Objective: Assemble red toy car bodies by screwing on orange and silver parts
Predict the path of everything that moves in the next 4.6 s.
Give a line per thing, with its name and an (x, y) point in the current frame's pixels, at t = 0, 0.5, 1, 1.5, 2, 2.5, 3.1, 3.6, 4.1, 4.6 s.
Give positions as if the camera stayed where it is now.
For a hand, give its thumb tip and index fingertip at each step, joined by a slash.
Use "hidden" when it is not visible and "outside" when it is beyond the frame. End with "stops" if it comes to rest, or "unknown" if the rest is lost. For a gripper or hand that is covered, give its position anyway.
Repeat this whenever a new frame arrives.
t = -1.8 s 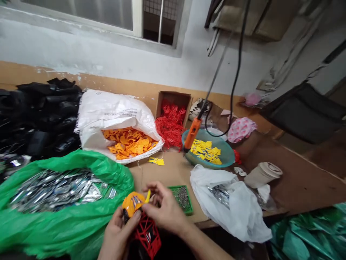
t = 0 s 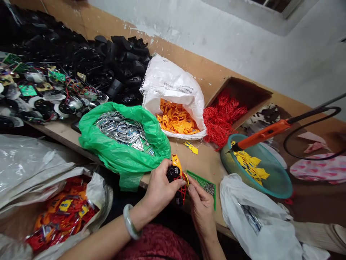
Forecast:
red and orange toy car body: (177, 179) (175, 181) (174, 180) (177, 180) (177, 179) (171, 173) (182, 175) (181, 172) (179, 174) (179, 178)
left hand: (183, 179)/(177, 171) (181, 180)/(175, 173) (181, 179)/(173, 172) (183, 180)/(176, 174) (182, 181)/(176, 174) (180, 178)/(173, 169) (191, 178)/(180, 165) (187, 170)/(176, 161) (187, 175)/(177, 163) (185, 178)/(179, 164)
right hand: (188, 185)/(185, 176) (184, 187)/(181, 178) (184, 187)/(181, 177) (188, 186)/(185, 176) (186, 188)/(184, 178) (180, 190)/(183, 176) (186, 187)/(190, 172) (187, 183)/(191, 166) (241, 162)/(262, 157) (236, 146)/(242, 140)

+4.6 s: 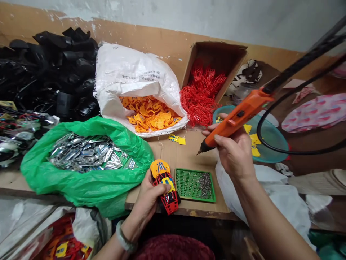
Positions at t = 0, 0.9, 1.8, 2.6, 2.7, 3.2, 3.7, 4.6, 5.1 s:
orange electric screwdriver: (237, 119) (211, 142) (208, 149) (221, 155) (218, 154) (213, 156) (230, 152) (224, 162) (238, 160)
right hand: (213, 134)/(219, 123) (184, 148)/(181, 144) (174, 159)/(176, 156) (198, 157)/(198, 153) (195, 158)/(196, 154) (192, 158)/(193, 154) (204, 154)/(203, 151) (195, 168)/(194, 160) (207, 163)/(203, 156)

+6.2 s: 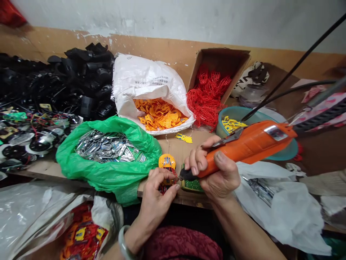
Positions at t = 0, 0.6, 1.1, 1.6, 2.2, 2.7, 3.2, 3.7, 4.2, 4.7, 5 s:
red and orange toy car body: (167, 172) (167, 171) (167, 171) (169, 180) (171, 185) (172, 189) (169, 185) stops
yellow plastic roof piece: hidden (169, 176) (168, 175) (170, 179) (169, 184) (168, 187) (166, 183) stops
orange electric screwdriver: (242, 147) (237, 150) (227, 154) (243, 151) (261, 153) (229, 150) (217, 148) (210, 148) (204, 148) (223, 149) (221, 149)
left hand: (176, 183)/(175, 181) (173, 184)/(174, 191) (174, 191)/(180, 194) (160, 183)/(179, 170) (169, 175)/(174, 183) (164, 192)/(171, 182) (163, 190)/(169, 178) stops
right hand: (218, 152)/(207, 147) (209, 159)/(201, 153) (200, 169)/(193, 161) (215, 162)/(208, 155) (231, 157)/(224, 152) (204, 155)/(198, 150) (191, 154)/(188, 149) (186, 154)/(184, 149) (181, 155)/(180, 150) (203, 150)/(203, 147) (201, 150)/(202, 148)

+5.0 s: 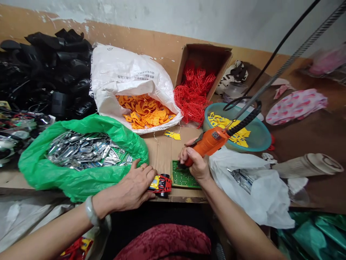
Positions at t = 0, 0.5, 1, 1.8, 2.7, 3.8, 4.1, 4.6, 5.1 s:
red and orange toy car body: (159, 184) (159, 183) (159, 183) (158, 185) (158, 183) (184, 180) (176, 191) (186, 196) (187, 196)
yellow plastic roof piece: (155, 183) (155, 182) (155, 182) (155, 181) (155, 181) (185, 183) (172, 193) (179, 197) (182, 196)
orange electric screwdriver: (207, 144) (205, 146) (220, 146) (204, 151) (192, 150) (214, 102) stops
left hand: (152, 190)/(158, 179) (153, 190)/(156, 180) (155, 191)/(156, 181) (155, 191)/(156, 181) (154, 192)/(157, 179) (177, 193)/(160, 163) (183, 193)/(172, 172) (189, 196)/(179, 174) (189, 192)/(188, 183)
right hand: (188, 147)/(188, 145) (185, 149)/(186, 146) (194, 157)/(190, 153) (169, 167)/(169, 160) (160, 172)/(161, 166) (197, 189)/(190, 174) (207, 206)/(194, 187) (233, 174)/(230, 169) (257, 178)/(248, 179)

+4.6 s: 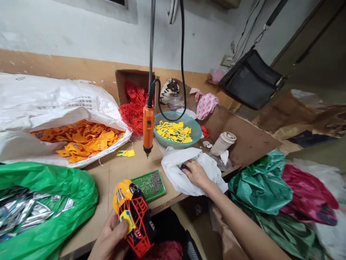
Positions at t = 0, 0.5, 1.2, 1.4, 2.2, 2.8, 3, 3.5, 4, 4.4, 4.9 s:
red and orange toy car body: (134, 216) (135, 215) (112, 222) (111, 224) (108, 225) (108, 223) (110, 222) (105, 221) (101, 220) (100, 218) (103, 218)
yellow plastic roof piece: (126, 220) (129, 218) (112, 223) (111, 225) (108, 225) (111, 223) (113, 218) (107, 204) hidden hidden hidden
silver side trim piece: hidden (190, 168) (125, 204) (122, 205) (119, 207) (122, 204) (123, 207) (107, 218) (110, 215) (110, 214) (109, 224)
left hand: (130, 214)/(131, 194) (133, 210)/(139, 199) (114, 221)/(113, 202) (112, 222)/(112, 205) (109, 222)/(110, 205) (103, 218)/(107, 202) (101, 220)/(107, 205) (106, 220)/(105, 214) (111, 217)/(109, 212) (111, 215)/(109, 216) (111, 214)/(111, 210)
right hand: (184, 169)/(182, 166) (195, 166)/(191, 169) (132, 204)/(126, 204) (129, 205)/(122, 205) (125, 210)/(117, 211) (129, 205)/(124, 209) (127, 208)/(124, 211) (121, 223)/(108, 224) (119, 223)/(105, 226) (118, 224)/(107, 226) (115, 227)/(104, 229)

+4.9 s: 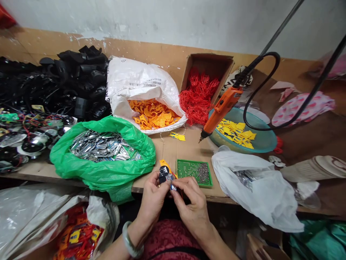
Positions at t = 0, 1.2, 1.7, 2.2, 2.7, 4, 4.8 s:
red and orange toy car body: (167, 177) (167, 184) (168, 182) (169, 180) (169, 180) (169, 182) (170, 183)
orange electric screwdriver: (221, 112) (202, 106) (206, 110) (206, 133) (202, 134) (198, 130) (200, 134)
right hand: (175, 189)/(169, 185) (187, 120)/(196, 105) (188, 126)/(190, 117) (187, 138)/(190, 136) (184, 140)/(187, 138) (176, 144)/(177, 139) (175, 147)/(176, 143)

